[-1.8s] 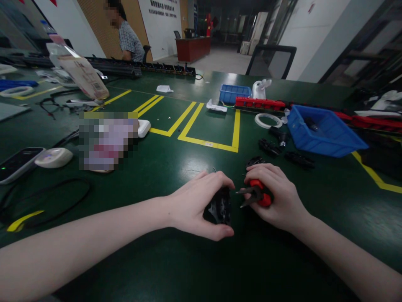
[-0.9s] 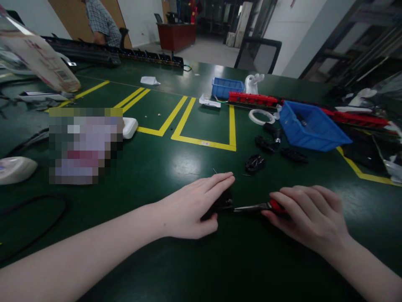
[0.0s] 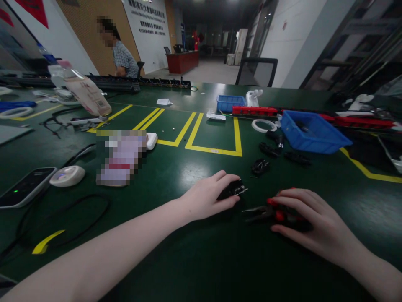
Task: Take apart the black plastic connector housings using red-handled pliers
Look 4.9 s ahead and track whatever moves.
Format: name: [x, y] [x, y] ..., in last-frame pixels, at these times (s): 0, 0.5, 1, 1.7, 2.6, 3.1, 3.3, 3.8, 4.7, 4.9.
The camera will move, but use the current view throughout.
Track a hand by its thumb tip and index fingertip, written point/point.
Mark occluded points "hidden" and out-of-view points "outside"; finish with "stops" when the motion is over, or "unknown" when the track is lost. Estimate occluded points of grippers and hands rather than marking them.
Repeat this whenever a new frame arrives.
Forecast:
red-handled needle-nose pliers: [275, 214] [276, 212] [287, 207] [277, 216] [278, 219] stops
black plastic connector housing: [232, 190] [229, 193] [233, 199] [232, 205] [232, 209] stops
left hand: [239, 199]/[241, 180] [241, 205]/[240, 184] [246, 217]/[244, 195] [246, 225]/[246, 199] [245, 231]/[248, 201] stops
right hand: [277, 222]/[273, 199] [285, 220]/[283, 194] [291, 217]/[294, 193] [283, 225]/[283, 203] [283, 230]/[283, 209] [284, 230]/[284, 209] stops

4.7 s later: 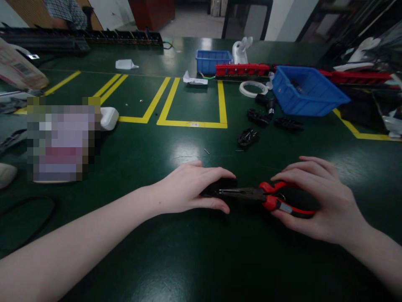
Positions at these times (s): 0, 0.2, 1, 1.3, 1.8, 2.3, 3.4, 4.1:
red-handled needle-nose pliers: [268, 195] [268, 196] [264, 198] [267, 199] [264, 199] [270, 191] [279, 185] [278, 183]
black plastic connector housing: [214, 190] [214, 190] [215, 190] [215, 193] [216, 192] [215, 191] [224, 177] [226, 172]
left hand: [231, 214]/[234, 179] [231, 213]/[235, 179] [230, 212]/[228, 187] [232, 213]/[227, 192] [229, 211]/[226, 191] [232, 209]/[230, 190] [235, 195]/[236, 148] [233, 192]/[231, 145]
right hand: [274, 204]/[274, 183] [274, 204]/[274, 182] [271, 207]/[273, 185] [273, 207]/[275, 185] [272, 210]/[274, 186] [275, 202]/[278, 178] [286, 194]/[291, 171] [286, 193]/[291, 172]

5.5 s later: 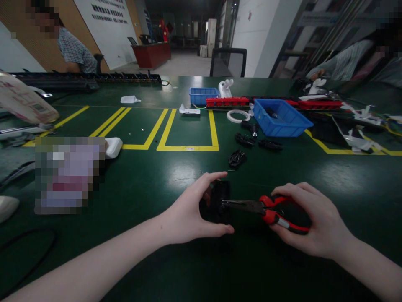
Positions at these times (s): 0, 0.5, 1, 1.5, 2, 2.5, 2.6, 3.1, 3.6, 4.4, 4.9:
black plastic connector housing: [218, 199] [216, 202] [217, 201] [217, 208] stops
left hand: [232, 232]/[228, 175] [230, 227]/[225, 183] [232, 227]/[230, 175] [238, 235]/[234, 190] [236, 233]/[232, 181] [236, 232]/[233, 186] [236, 233]/[233, 186] [236, 240]/[235, 190] [236, 237]/[232, 187] [237, 239]/[231, 186] [238, 233]/[231, 187]

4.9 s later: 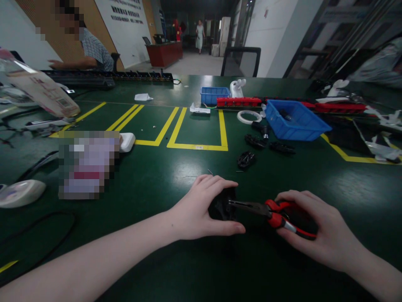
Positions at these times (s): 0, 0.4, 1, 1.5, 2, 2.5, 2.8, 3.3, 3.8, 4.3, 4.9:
red-handled needle-nose pliers: [273, 212] [277, 215] [273, 214] [277, 215] [272, 209] [283, 205] [290, 204] [297, 217] [283, 207] [277, 199] [263, 192]
left hand: [245, 234]/[240, 188] [248, 234]/[240, 190] [245, 237]/[240, 189] [246, 237]/[242, 190] [243, 228]/[238, 186] [242, 225]/[236, 184] [242, 227]/[237, 186] [244, 234]/[239, 193] [240, 236]/[239, 196] [241, 238]/[237, 194] [236, 232]/[232, 186]
right hand: [279, 221]/[276, 202] [281, 223]/[277, 203] [279, 225]/[274, 204] [282, 225]/[279, 205] [278, 220]/[277, 196] [282, 216]/[284, 192] [279, 214]/[296, 194] [281, 228]/[305, 221] [281, 219]/[281, 194] [269, 212]/[268, 190] [258, 203]/[257, 179]

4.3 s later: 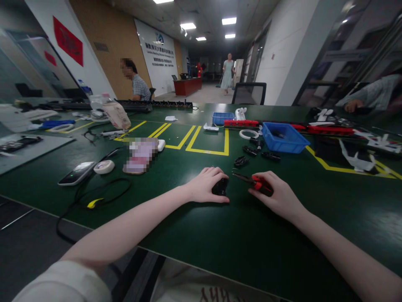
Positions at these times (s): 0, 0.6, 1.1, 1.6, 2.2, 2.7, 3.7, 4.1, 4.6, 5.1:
red-handled needle-nose pliers: [256, 182] [249, 179] [249, 180] [251, 183] [249, 185] stops
left hand: [230, 204]/[230, 179] [227, 201]/[227, 175] [228, 199]/[226, 176] [228, 204]/[223, 184] [229, 204]/[224, 183] [229, 204]/[224, 182] [228, 205]/[227, 177] [230, 204]/[229, 179] [229, 201]/[230, 171] [231, 199]/[228, 181]
right hand: [250, 189]/[252, 178] [244, 186]/[246, 172] [247, 189]/[246, 173] [254, 183]/[247, 176] [251, 183]/[246, 179] [249, 182]/[246, 180] [250, 188]/[245, 180] [250, 188]/[245, 183] [249, 189]/[245, 182] [249, 190]/[247, 186]

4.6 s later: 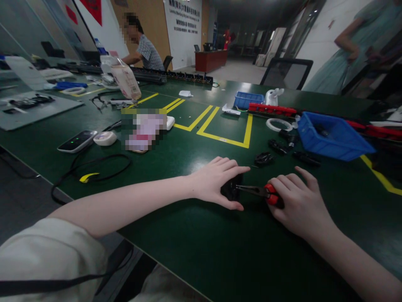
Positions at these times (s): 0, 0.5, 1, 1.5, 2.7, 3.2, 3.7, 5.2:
red-handled needle-nose pliers: [270, 194] [270, 194] [270, 194] [270, 194] [265, 192] [265, 193] [264, 193] [277, 185]
left hand: [243, 210]/[250, 171] [246, 210]/[245, 182] [243, 210]/[247, 173] [245, 206]/[245, 179] [241, 206]/[247, 177] unknown
right hand: [271, 197]/[266, 188] [270, 198]/[267, 193] [271, 199]/[267, 192] [271, 200]/[267, 193] [269, 199]/[263, 188] [269, 201]/[263, 191] [269, 199]/[265, 191] [270, 186]/[268, 173]

